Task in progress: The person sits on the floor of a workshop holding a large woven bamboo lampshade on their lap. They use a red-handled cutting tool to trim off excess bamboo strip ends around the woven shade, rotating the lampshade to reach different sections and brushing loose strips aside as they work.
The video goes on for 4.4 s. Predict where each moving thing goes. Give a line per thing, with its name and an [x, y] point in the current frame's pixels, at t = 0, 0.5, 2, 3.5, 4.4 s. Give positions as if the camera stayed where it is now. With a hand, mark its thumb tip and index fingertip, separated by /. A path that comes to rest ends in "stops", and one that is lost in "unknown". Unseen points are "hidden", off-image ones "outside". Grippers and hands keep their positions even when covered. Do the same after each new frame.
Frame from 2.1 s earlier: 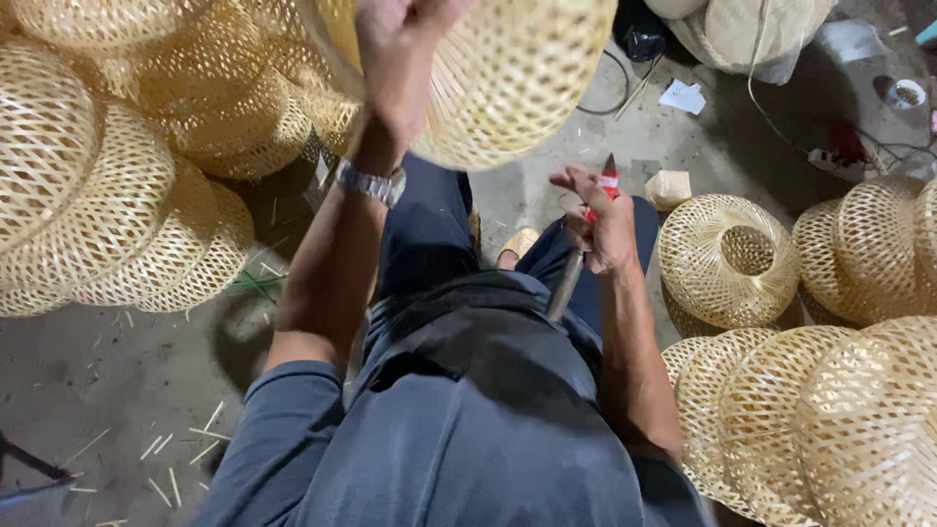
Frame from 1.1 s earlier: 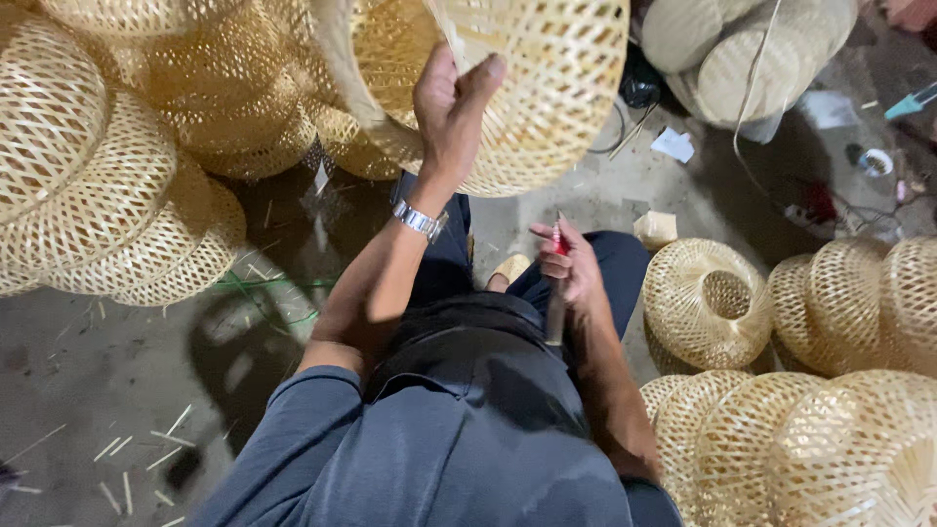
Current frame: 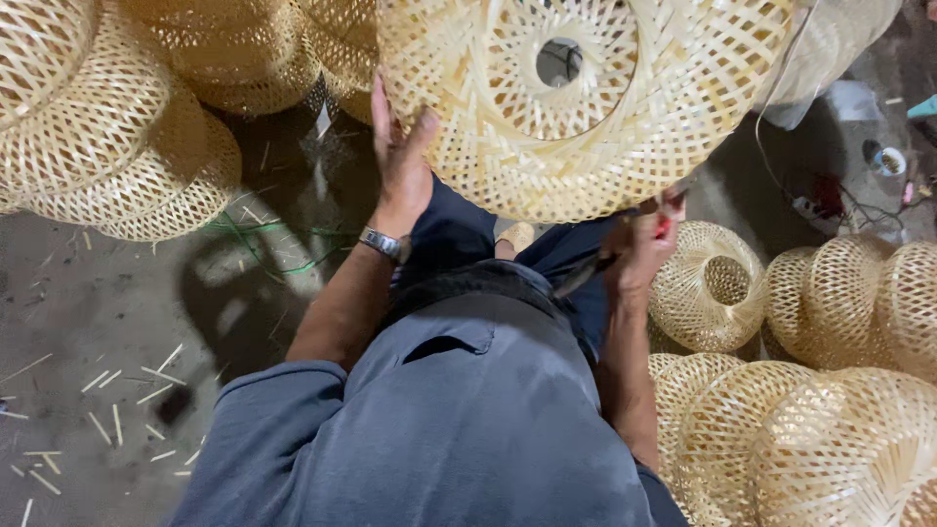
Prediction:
large woven bamboo lampshade: [574, 62] [535, 112] [504, 112] [514, 62] [490, 59]
red-handled cutting tool: [622, 249] [619, 244] [597, 253] [609, 221] [584, 220]
left hand: [431, 120]/[387, 66] [405, 136]/[378, 76] [548, 158]/[480, 128] [540, 87]/[482, 11] [526, 50]/[469, 26]
right hand: [649, 206]/[655, 191] [631, 195]/[624, 204] [587, 216]/[604, 197] [600, 179]/[632, 144] [601, 172]/[646, 131]

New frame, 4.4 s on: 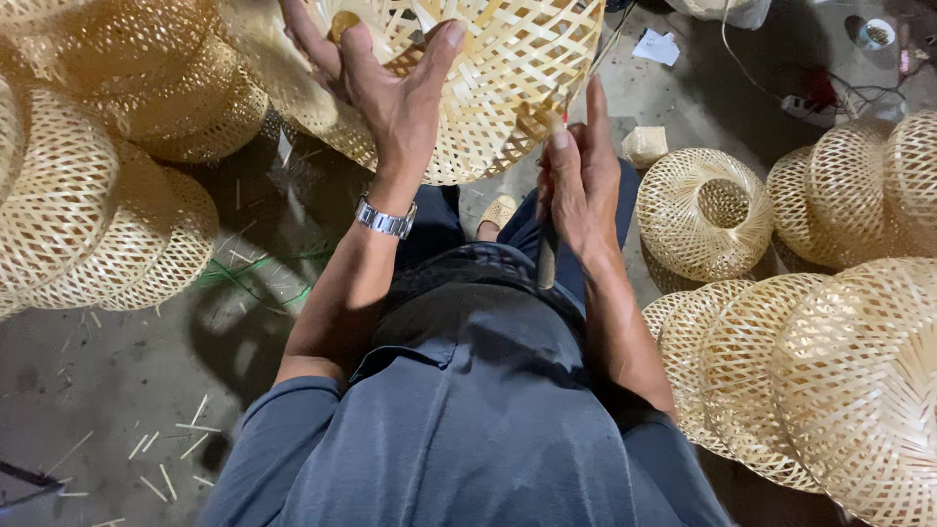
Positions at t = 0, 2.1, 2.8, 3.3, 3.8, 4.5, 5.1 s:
large woven bamboo lampshade: [417, 44] hidden [372, 25] [369, 26] [383, 28] [383, 28] [386, 36]
red-handled cutting tool: [555, 183] [593, 136] [551, 126] [649, 143] [571, 103] [532, 130] [585, 85]
right hand: [558, 131]/[597, 76] [579, 100]/[634, 30] [557, 52]/outside [715, 43]/outside [566, 86]/[631, 22] [513, 92]/[527, 34] [566, 82]/[609, 2]

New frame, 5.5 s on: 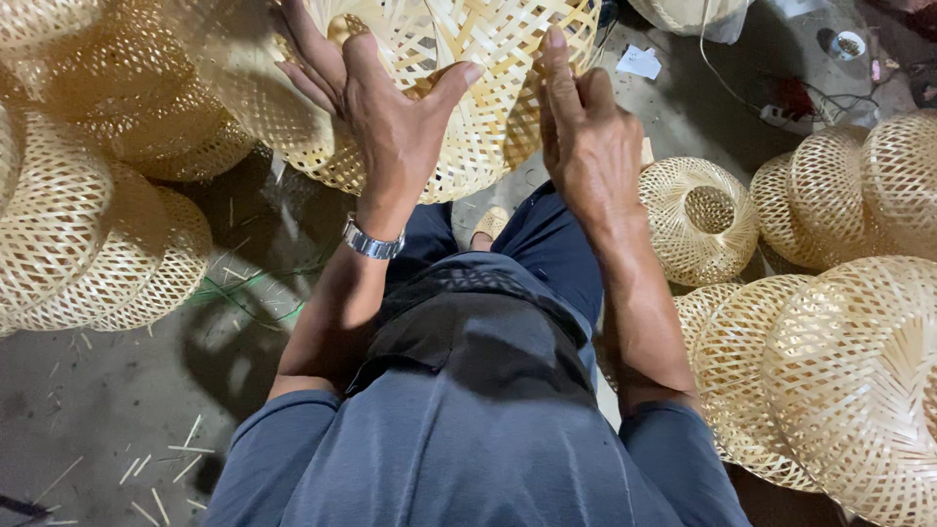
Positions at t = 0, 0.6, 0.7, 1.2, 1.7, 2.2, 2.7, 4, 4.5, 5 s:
large woven bamboo lampshade: [384, 51] [387, 53] [391, 51] [376, 45] [356, 43] [401, 41] [368, 32] [370, 32] [313, 12] [352, 18]
red-handled cutting tool: [578, 95] [578, 99] [578, 100] [577, 104] [638, 100] [602, 109] [599, 87] [623, 139] [599, 120] [572, 99]
left hand: [474, 67]/[381, 36] [449, 49]/[345, 10] [446, 48]/[355, 26] [452, 48]/[365, 35] [462, 51]/[363, 15] [448, 38]/outside [454, 16]/outside [473, 25]/outside [485, 2]/outside [445, 4]/outside
right hand: [541, 93]/[556, 33] [498, 146]/[505, 96] [508, 153]/[516, 104] [546, 98]/[598, 8] [559, 77]/outside [547, 91]/[537, 30] [554, 77]/outside [549, 79]/[538, 11] [521, 72]/[539, 22] [525, 94]/[546, 47]

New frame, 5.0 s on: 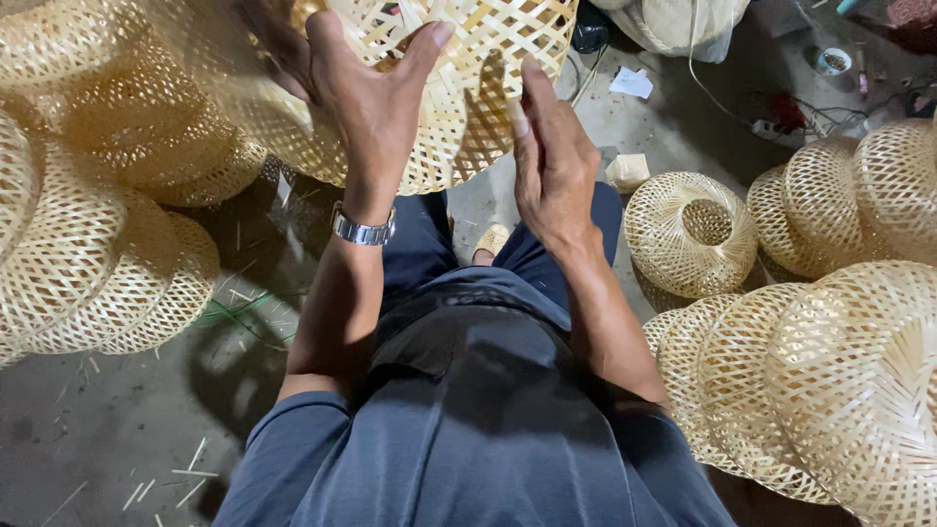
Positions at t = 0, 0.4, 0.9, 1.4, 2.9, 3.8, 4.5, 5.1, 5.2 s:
large woven bamboo lampshade: [354, 47] [344, 43] [345, 46] [347, 50] [349, 53] [339, 49] [353, 57] [354, 67] [354, 65]
red-handled cutting tool: [566, 116] [542, 100] [544, 101] [546, 103] hidden [548, 112] [572, 127] [571, 161] [541, 173]
left hand: [442, 31]/[364, 24] [449, 47]/[361, 17] [456, 54]/[361, 29] [449, 58]/[372, 48] [426, 55]/[354, 26] [429, 76]/[309, 9] [445, 55]/outside [457, 57]/outside [455, 60]/outside
right hand: [520, 113]/[538, 68] [529, 78]/[586, 10] [536, 67]/[558, 13] [539, 98]/[587, 36] [570, 114]/[593, 64] [521, 103]/[590, 23] [524, 95]/[527, 32] [499, 134]/[487, 81] [482, 161]/[466, 114]

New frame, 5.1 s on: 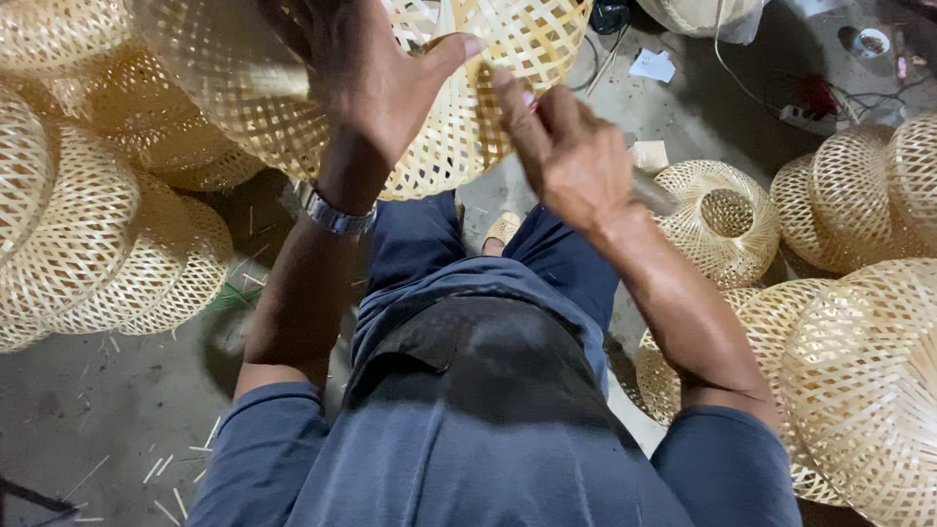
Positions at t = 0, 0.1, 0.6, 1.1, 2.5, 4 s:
large woven bamboo lampshade: [363, 51] [363, 49] [365, 45] [372, 48] [413, 55] [381, 46]
red-handled cutting tool: [586, 151] [553, 163] [562, 121] [560, 130] [638, 191] [605, 124]
left hand: [470, 40]/outside [467, 43]/outside [462, 52]/outside [471, 49]/outside [450, 26]/outside [455, 69]/[358, 22]
right hand: [511, 121]/[499, 66] [493, 150]/[476, 101] [541, 107]/[596, 35] [534, 91]/[558, 22] [632, 138]/[676, 100] [586, 102]/[628, 37]

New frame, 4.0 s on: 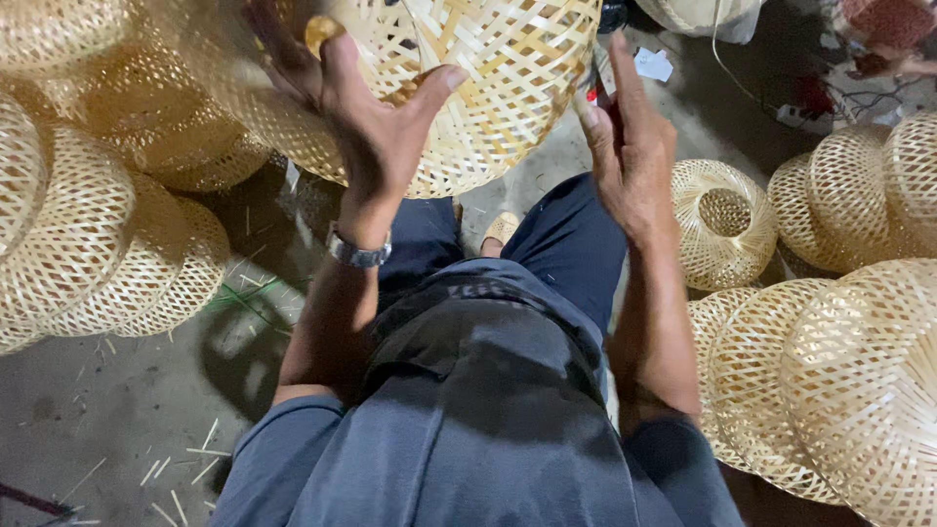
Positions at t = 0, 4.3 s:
large woven bamboo lampshade: [378, 47] [405, 45]
red-handled cutting tool: [603, 124] [589, 154]
left hand: [453, 70]/[355, 23] [443, 13]/outside
right hand: [584, 102]/[626, 38] [613, 65]/[647, 18]

